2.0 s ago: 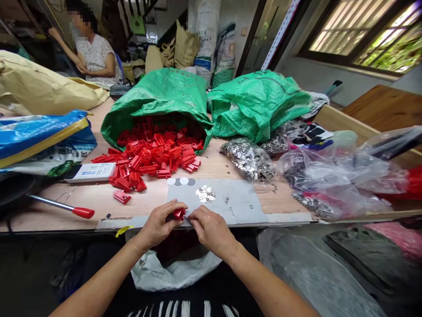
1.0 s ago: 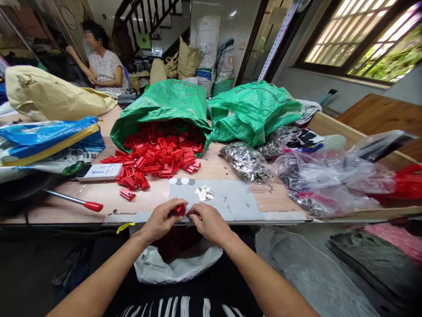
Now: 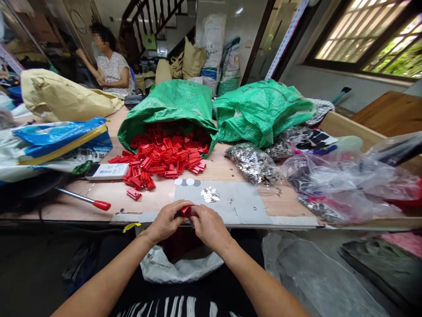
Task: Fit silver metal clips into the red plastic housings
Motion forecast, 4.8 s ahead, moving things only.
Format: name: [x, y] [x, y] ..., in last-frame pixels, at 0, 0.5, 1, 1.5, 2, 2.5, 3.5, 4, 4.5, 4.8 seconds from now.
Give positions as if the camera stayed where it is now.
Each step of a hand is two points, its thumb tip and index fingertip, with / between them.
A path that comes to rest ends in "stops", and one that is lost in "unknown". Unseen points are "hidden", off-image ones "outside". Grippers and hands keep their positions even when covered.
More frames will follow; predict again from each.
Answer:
red plastic housing: [187, 211] [174, 222] [171, 226] [176, 227] hidden hidden hidden hidden hidden hidden
red plastic housing: [134, 194] [134, 194] [134, 194] [134, 194] [134, 194] [132, 193] [166, 243] [178, 236] [175, 230] [177, 227]
small yellow-handled metal tool: [193, 218] [195, 219] [191, 221] [187, 224] hidden hidden hidden hidden [206, 227] [201, 225]
left hand: [186, 218]/[195, 206] [176, 219]/[173, 217] [169, 217]/[172, 217] [172, 219]/[176, 220] [179, 240]/[178, 230] [171, 237]/[173, 228] [170, 230]/[171, 218] [180, 241]/[179, 221] [183, 240]/[177, 222] [176, 229]/[179, 209]
right hand: [194, 217]/[191, 216] [197, 222]/[191, 214] [181, 230]/[173, 217] [177, 234]/[178, 222] [174, 227]/[171, 215] [133, 198]/[137, 191] [237, 203]/[232, 199] [234, 199]/[231, 198] [197, 228]/[198, 229] [192, 226]/[190, 225]

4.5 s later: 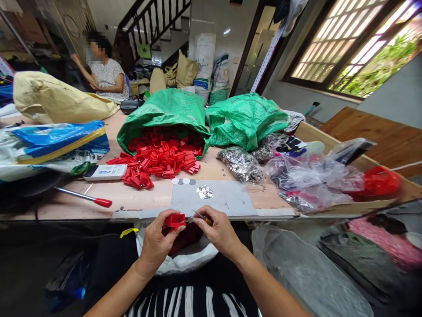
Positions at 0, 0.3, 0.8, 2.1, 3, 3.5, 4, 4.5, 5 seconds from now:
red plastic housing: [176, 221] [177, 219] [177, 225] [183, 239] [181, 221] [181, 219] [181, 215] [183, 218] [183, 214]
small yellow-handled metal tool: [203, 217] [199, 215] [193, 216] [197, 225] hidden hidden [209, 200] [198, 212] [202, 209]
left hand: [184, 229]/[178, 214] [178, 218]/[179, 203] [175, 217]/[182, 216] [185, 226]/[189, 218] [183, 221]/[181, 209] [184, 220]/[181, 211] [186, 221]/[182, 208] [188, 224]/[185, 209] [186, 218]/[182, 203]
right hand: [196, 218]/[196, 219] [192, 216]/[190, 216] [188, 218]/[181, 215] [190, 233]/[195, 229] [217, 194]/[214, 193] [215, 193]/[215, 193] [200, 203]/[203, 203] [189, 213]/[191, 212] [194, 212]/[196, 213]

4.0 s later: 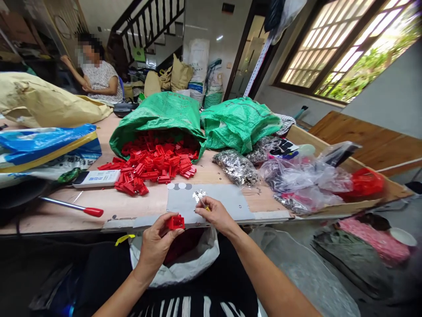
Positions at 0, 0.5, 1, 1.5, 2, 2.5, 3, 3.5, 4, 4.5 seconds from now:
red plastic housing: [176, 223] [178, 226] [178, 221] [182, 226] [177, 217] [176, 213] stops
small yellow-handled metal tool: [205, 205] [194, 219] [198, 216] [197, 220] [198, 214] [185, 219] stops
left hand: [182, 228]/[177, 215] [184, 232]/[181, 216] [181, 225]/[178, 210] [186, 232]/[183, 217] [181, 221]/[180, 210] [180, 220]/[183, 206] [180, 220]/[182, 211] stops
right hand: [196, 209]/[198, 208] [185, 220]/[186, 219] [190, 219]/[192, 219] [187, 225]/[193, 221] [192, 216]/[188, 213] [190, 221]/[186, 220] stops

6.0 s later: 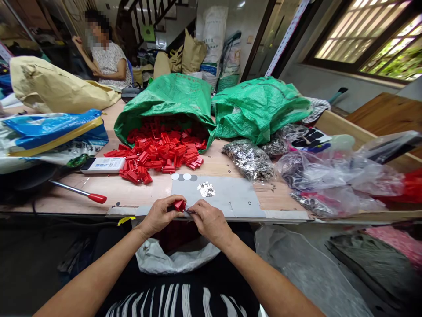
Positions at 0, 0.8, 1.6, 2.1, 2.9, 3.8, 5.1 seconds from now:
red plastic housing: [179, 205] [179, 205] [179, 208] [180, 207] [176, 216] [172, 223] hidden
small yellow-handled metal tool: [189, 210] hidden [188, 213] [192, 214] [198, 216] hidden [169, 203]
left hand: [184, 213]/[185, 203] [184, 212]/[185, 204] [182, 214]/[184, 204] [182, 214]/[185, 204] [181, 222]/[180, 209] [168, 214]/[173, 216] [156, 207]/[157, 203]
right hand: [193, 213]/[187, 211] [192, 214]/[187, 214] [192, 213]/[189, 212] [189, 212]/[186, 212] [200, 218]/[193, 215] [183, 226]/[175, 219] [162, 208]/[159, 202]

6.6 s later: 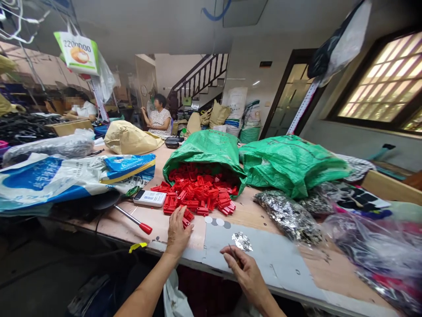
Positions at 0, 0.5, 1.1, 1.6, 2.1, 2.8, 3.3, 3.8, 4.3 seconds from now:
small yellow-handled metal tool: [236, 258] [216, 216] hidden hidden hidden hidden hidden hidden hidden
left hand: [189, 223]/[187, 207] [191, 224]/[186, 206] [190, 227]/[187, 209] [189, 233]/[187, 208] [191, 228]/[187, 207] [190, 225]/[187, 207] [188, 225]/[186, 208] [188, 223]/[186, 208] [190, 221]/[187, 208]
right hand: [225, 254]/[222, 257] [206, 217]/[205, 212] [154, 188]/[154, 181] [164, 190]/[160, 186] [167, 185]/[162, 180] [201, 183]/[195, 175] [166, 193]/[156, 186] [171, 185]/[169, 178] [212, 191]/[210, 182]

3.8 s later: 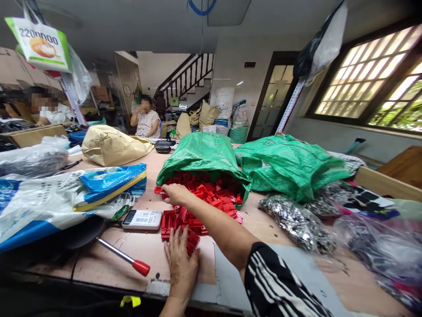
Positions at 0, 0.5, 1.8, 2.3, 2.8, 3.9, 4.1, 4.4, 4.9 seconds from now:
left hand: [191, 245]/[186, 226] [194, 243]/[189, 226] [198, 249]/[190, 230] stops
right hand: [167, 200]/[164, 191] [215, 202]/[211, 191] [237, 225]/[236, 210] [313, 257]/[307, 250] [349, 271]/[339, 263] [301, 242]/[305, 229] [304, 244]/[309, 234] [304, 247]/[309, 238] [313, 251]/[316, 244]

